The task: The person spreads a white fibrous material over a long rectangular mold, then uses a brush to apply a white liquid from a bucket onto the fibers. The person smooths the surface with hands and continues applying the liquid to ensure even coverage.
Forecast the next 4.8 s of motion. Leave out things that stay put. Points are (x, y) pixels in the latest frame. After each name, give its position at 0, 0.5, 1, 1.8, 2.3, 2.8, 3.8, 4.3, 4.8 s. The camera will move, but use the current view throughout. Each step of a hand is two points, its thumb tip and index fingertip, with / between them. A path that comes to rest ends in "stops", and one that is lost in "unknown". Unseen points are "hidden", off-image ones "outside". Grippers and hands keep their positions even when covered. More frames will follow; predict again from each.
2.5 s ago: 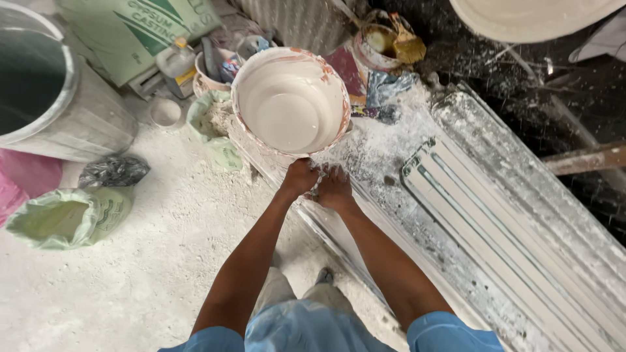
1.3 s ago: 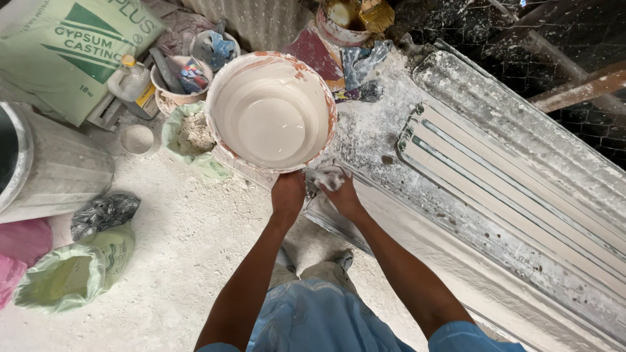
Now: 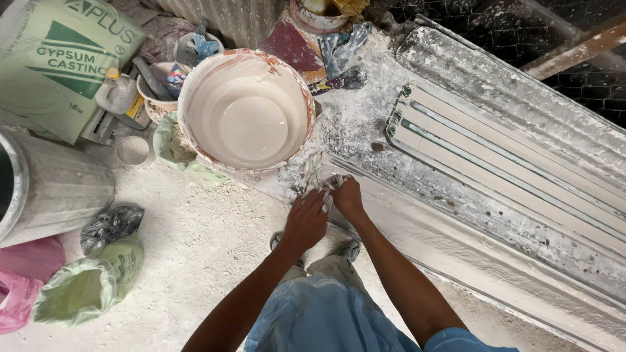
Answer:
left hand: (319, 214)/(316, 212) (319, 204)/(309, 201) (336, 209)/(325, 208) (332, 206)/(323, 199) (333, 204)/(323, 196) (329, 206)/(319, 200) (334, 222)/(324, 221) (429, 340)/(414, 324) outside
right hand: (326, 187)/(336, 185) (322, 188)/(335, 189) (397, 217)/(406, 215) (334, 173)/(342, 167) (333, 173)/(342, 167) (331, 176)/(339, 169) (352, 201)/(345, 181) (444, 269)/(436, 248) (539, 318)/(528, 296)

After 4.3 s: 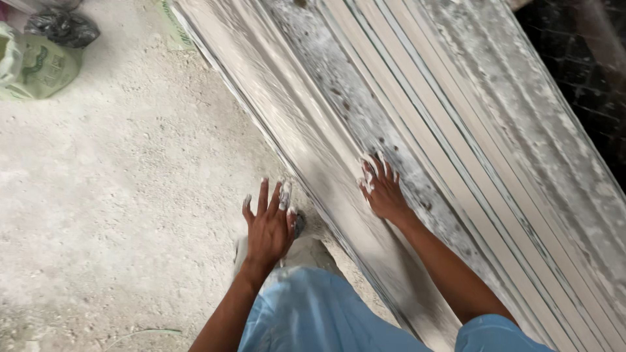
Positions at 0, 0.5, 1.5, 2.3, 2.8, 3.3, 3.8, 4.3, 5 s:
left hand: (290, 207)/(285, 190) (346, 344)/(339, 324) outside outside outside outside outside outside (56, 29)/(36, 13)
right hand: (360, 182)/(364, 158) (435, 283)/(437, 258) outside outside outside outside (456, 319)/(454, 327) (367, 173)/(365, 183) outside

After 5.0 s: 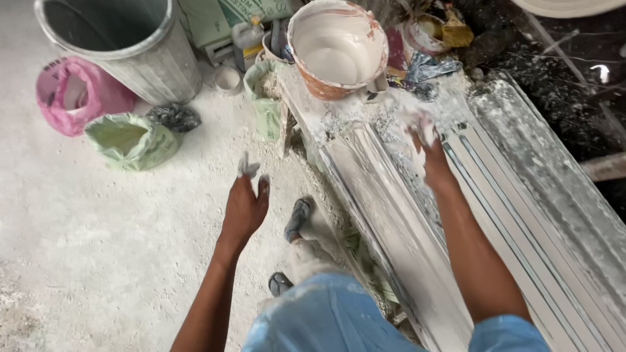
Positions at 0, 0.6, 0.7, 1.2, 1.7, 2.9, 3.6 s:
plaster-coated orange bucket: (337, 50) (337, 50) (347, 35) (339, 33) (334, 35) (331, 30) (330, 36)
left hand: (268, 183)/(257, 169) (303, 67)/(301, 69) (306, 49)/(304, 53) (315, 26)/(310, 31) stops
right hand: (417, 133)/(423, 121) (328, 97)/(331, 97) (325, 102)/(327, 97) (332, 93)/(333, 98) (324, 107)/(325, 111) (328, 118)/(332, 122) (332, 115)/(334, 120)

